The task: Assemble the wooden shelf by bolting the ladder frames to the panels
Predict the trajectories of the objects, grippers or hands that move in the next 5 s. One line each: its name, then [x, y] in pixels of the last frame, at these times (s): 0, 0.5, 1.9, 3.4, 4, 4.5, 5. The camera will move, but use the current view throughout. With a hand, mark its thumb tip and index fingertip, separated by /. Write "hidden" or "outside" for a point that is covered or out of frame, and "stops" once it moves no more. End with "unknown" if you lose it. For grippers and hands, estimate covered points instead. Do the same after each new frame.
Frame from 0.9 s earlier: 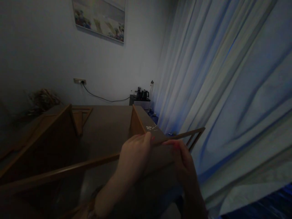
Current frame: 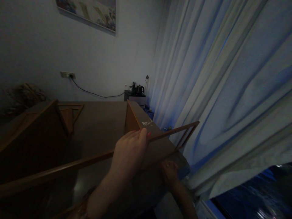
wooden ladder frame: [109, 155] [109, 155] [109, 153] [100, 157] [95, 157] [90, 158] [86, 161]
small metal bolt: hidden hidden hidden hidden hidden [137, 112] [143, 129]
left hand: [148, 136]/[144, 141] [148, 135]/[144, 141] [152, 138]/[146, 139] [143, 142]/[146, 133] [143, 144]/[146, 139] [143, 146]/[148, 135] [143, 146]/[145, 136]
right hand: [163, 167]/[160, 167] [162, 165]/[160, 163] [158, 116]/[152, 116] [136, 128]/[135, 126] [133, 124]/[133, 125] [139, 107]/[138, 112] [152, 151]/[152, 153]

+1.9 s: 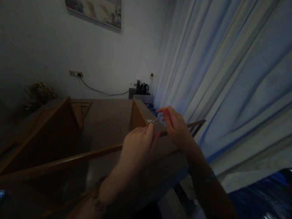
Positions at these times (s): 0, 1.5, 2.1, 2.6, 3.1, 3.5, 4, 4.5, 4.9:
wooden ladder frame: [116, 148] [112, 150] [109, 150] stops
small metal bolt: hidden hidden hidden [143, 109] [149, 125] [154, 141] [153, 139] stops
left hand: [158, 134]/[152, 135] [149, 138]/[152, 130] [149, 140]/[152, 136] stops
right hand: [164, 113]/[157, 113] [141, 125]/[140, 123] [139, 121]/[138, 122] [145, 104]/[143, 110] [158, 146]/[158, 148] [155, 142]/[155, 146] [155, 139]/[154, 143] [153, 138]/[156, 142] [153, 137]/[169, 130]

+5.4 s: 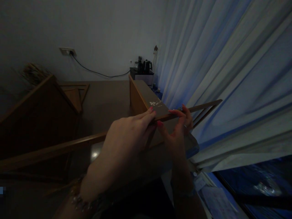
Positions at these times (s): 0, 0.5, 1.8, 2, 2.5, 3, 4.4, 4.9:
right hand: [159, 121]/[171, 113] [156, 121]/[169, 112] [159, 120]/[169, 111] [173, 126]/[181, 119] [171, 150]/[172, 147] [171, 148]/[167, 148] [161, 128]/[160, 128] [163, 126]/[162, 126]

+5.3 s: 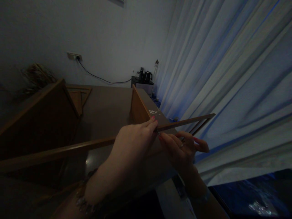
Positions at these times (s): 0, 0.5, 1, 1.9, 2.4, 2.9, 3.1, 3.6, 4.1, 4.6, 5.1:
left hand: [151, 132]/[156, 123] [150, 133]/[156, 123] [153, 139]/[156, 123] [151, 140]/[158, 123] [157, 143]/[158, 120] [153, 137]/[156, 115] [153, 137]/[155, 120] [156, 139]/[157, 121] [155, 140]/[158, 122] [151, 137]/[158, 123] [152, 138]/[159, 123]
right hand: [163, 136]/[161, 136] [160, 136]/[160, 138] [159, 135]/[156, 140] [156, 142]/[153, 138] [155, 138]/[151, 135] [158, 136]/[166, 123] [156, 134]/[167, 133] [159, 132]/[158, 147] [158, 130]/[159, 150] [157, 137]/[155, 135] [157, 139]/[153, 139]

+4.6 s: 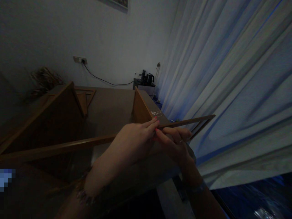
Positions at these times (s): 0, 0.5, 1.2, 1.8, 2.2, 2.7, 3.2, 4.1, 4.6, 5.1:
right hand: [159, 136]/[156, 134] [158, 138]/[155, 138] [163, 130]/[171, 129] [159, 131]/[154, 142] [157, 133]/[161, 129] [155, 136]/[155, 138] [162, 131]/[162, 129] [158, 132]/[155, 148] [160, 139]/[163, 133] [159, 139]/[153, 142]

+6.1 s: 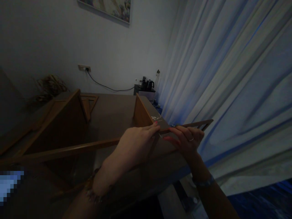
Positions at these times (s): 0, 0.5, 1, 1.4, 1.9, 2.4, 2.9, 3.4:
left hand: [154, 137]/[161, 127] [155, 138]/[159, 128] [153, 142]/[160, 127] [151, 141]/[160, 127] [150, 144]/[161, 126] [156, 144]/[160, 123] [155, 144]/[159, 124] [155, 140]/[158, 123]
right hand: [164, 136]/[171, 130] [159, 139]/[159, 153] [156, 139]/[156, 151] [161, 143]/[159, 141] [156, 142]/[152, 144] [161, 128]/[161, 122] [164, 135]/[165, 131] [164, 138]/[165, 135]

